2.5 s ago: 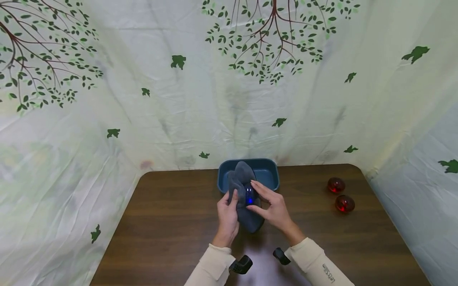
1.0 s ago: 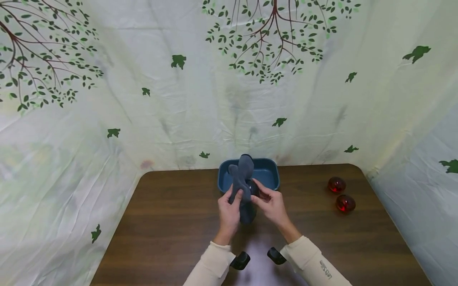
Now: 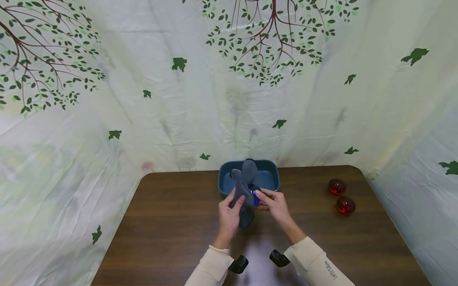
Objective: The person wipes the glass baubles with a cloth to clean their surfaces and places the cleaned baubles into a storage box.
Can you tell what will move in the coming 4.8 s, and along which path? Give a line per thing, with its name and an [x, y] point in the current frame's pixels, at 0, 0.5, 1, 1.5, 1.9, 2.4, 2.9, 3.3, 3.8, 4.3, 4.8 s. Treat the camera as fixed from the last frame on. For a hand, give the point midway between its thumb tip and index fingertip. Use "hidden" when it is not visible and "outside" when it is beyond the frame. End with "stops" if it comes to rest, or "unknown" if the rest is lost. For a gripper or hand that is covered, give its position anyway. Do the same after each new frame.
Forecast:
dark gray cloth: [245, 191] [234, 190] [213, 187] [212, 188] [213, 188] [213, 188] [213, 188] [212, 189] stops
blue glass bauble: hidden hidden [248, 186] [242, 186] [222, 187] stops
left hand: [236, 189] [224, 188] [202, 185] [201, 185] [202, 185] [201, 185] [202, 185] [200, 186] stops
right hand: [249, 190] [253, 184] [248, 179] [242, 182] [244, 183] [247, 183] [257, 180] [284, 176] [317, 183] [337, 192] [337, 201]

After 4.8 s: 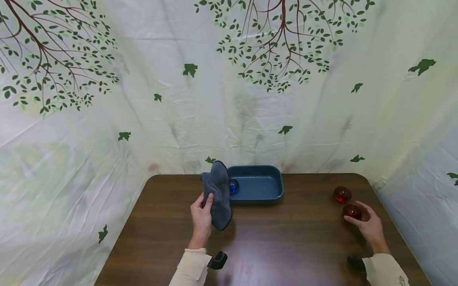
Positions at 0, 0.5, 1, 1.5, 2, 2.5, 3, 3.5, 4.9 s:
dark gray cloth: [218, 195] [219, 194] [218, 195] [220, 194] [221, 194] [221, 193] [222, 192] [224, 190] [233, 188]
red glass bauble: [352, 213] [355, 212] [357, 212] [354, 212] [334, 205] [304, 200] [268, 193] [249, 189] [244, 189]
left hand: [206, 190] [207, 190] [206, 190] [208, 190] [209, 189] [210, 189] [211, 188] [214, 187] [226, 184]
right hand: [343, 208] [347, 209] [350, 209] [349, 209] [329, 201] [298, 197] [262, 190] [243, 186] [235, 182]

